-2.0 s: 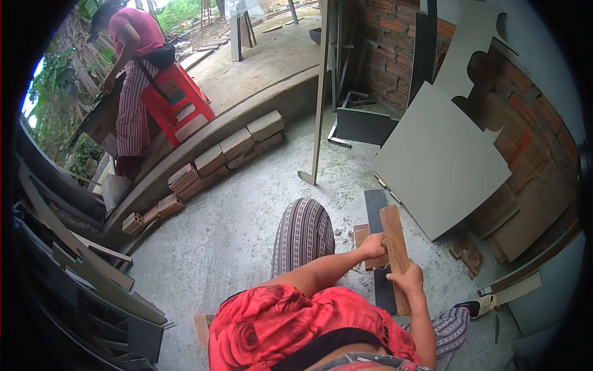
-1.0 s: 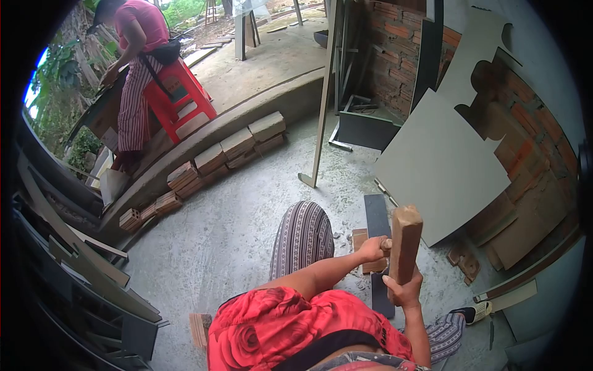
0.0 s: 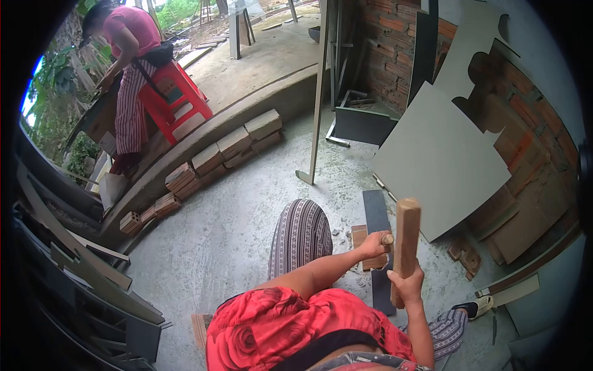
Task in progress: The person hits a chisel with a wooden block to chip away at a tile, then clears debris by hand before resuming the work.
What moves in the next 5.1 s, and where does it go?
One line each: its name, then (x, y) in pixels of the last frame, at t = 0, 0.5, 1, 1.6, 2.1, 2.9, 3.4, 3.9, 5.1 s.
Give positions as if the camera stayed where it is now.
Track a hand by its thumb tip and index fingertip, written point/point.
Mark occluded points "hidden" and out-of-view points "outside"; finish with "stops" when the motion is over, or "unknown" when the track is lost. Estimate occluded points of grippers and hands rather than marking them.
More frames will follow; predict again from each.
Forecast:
long wooden block: (405, 250) (402, 243) (410, 268) (399, 282) stops
wooden-handled chisel: (383, 242) (382, 238) (378, 232) (371, 230) (382, 236) stops
left hand: (390, 248)/(390, 241) (389, 247)/(392, 239) (386, 234)/(385, 230) (380, 228)/(376, 227) (389, 238)/(387, 232) stops
right hand: (390, 273)/(404, 257) (393, 269)/(405, 256) (399, 276)/(406, 275) (389, 289)/(402, 287) stops

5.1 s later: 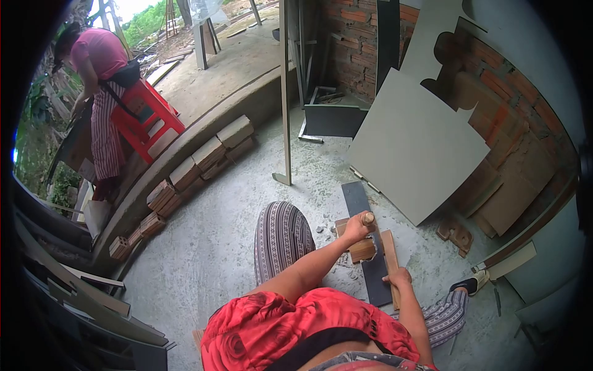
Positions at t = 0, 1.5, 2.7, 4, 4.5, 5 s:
long wooden block: (392, 269) (386, 241) (405, 269) stops
wooden-handled chisel: (366, 224) (366, 224) (369, 215) (328, 169) (331, 170) (333, 172)
left hand: (374, 228)/(371, 221) (374, 229)/(374, 219) (385, 220)/(377, 214) (341, 164)/(335, 163) (345, 166)/(340, 165) (347, 168)/(340, 166)
right hand: (383, 280)/(398, 275) (376, 263)/(386, 249) (403, 273)/(419, 264) (363, 279)/(390, 255) (367, 268)/(369, 264) (375, 270)/(380, 252)

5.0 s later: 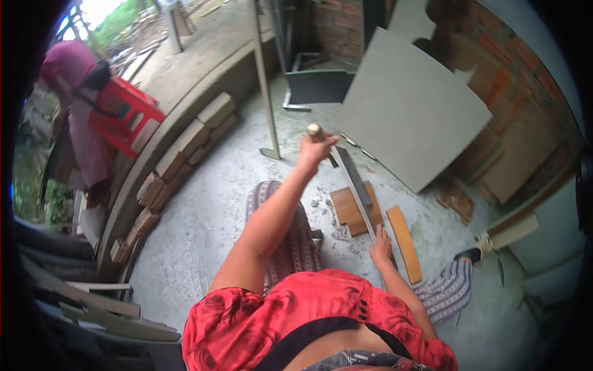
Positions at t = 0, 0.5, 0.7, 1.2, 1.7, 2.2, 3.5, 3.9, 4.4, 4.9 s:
long wooden block: (405, 243) (405, 243) (405, 243) (404, 239) (405, 241) (405, 221) (390, 214) (389, 215) (400, 199) (387, 215)
wooden-handled chisel: (322, 144) (329, 150) (330, 152) (342, 159) (358, 179) (363, 188) (360, 195) stops
dark gray notched tile strip: (365, 210) (361, 217) (359, 216) (359, 222) stops
left hand: (336, 139)/(329, 137) (345, 148)/(335, 146) (348, 152)/(340, 147) (353, 166)/(350, 155) (372, 180)/(367, 177) (375, 193)/(370, 188) (374, 200)/(370, 191) (373, 200)/(370, 192) (374, 204)/(370, 196) (373, 207)/(372, 196)
right hand: (376, 244)/(380, 224) (369, 250)/(373, 228) (366, 252)/(371, 230) (408, 245)/(424, 233) (405, 257)/(416, 249) (402, 238)/(412, 231) (383, 234)/(396, 225) (382, 235)/(395, 224) (389, 236)/(407, 214) (380, 240)/(400, 225)

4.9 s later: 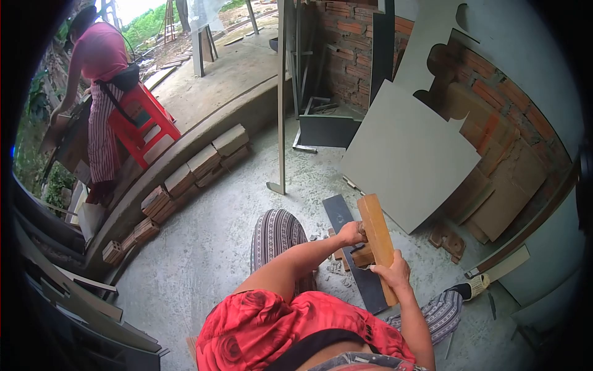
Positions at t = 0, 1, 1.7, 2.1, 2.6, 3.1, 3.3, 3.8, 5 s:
long wooden block: (380, 247) (377, 247) (377, 247) (378, 247) (379, 247) (390, 232) (381, 249) (377, 248) (375, 249)
right hand: (373, 269)/(392, 256) (372, 269)/(391, 256) (371, 271)/(391, 256) (373, 269)/(391, 255) (372, 268)/(390, 255) (380, 261)/(400, 243) (374, 269)/(393, 256) stops

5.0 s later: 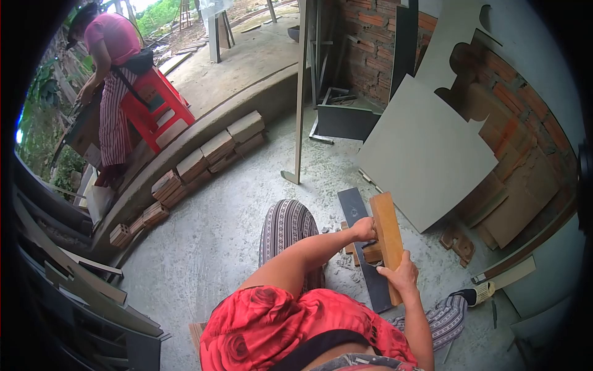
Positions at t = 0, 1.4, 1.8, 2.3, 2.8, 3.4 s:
right hand: (380, 269)/(402, 257) (389, 266)/(408, 251) (384, 267)/(402, 253) (387, 266)/(404, 254) (389, 260)/(399, 253) (383, 268)/(401, 252)

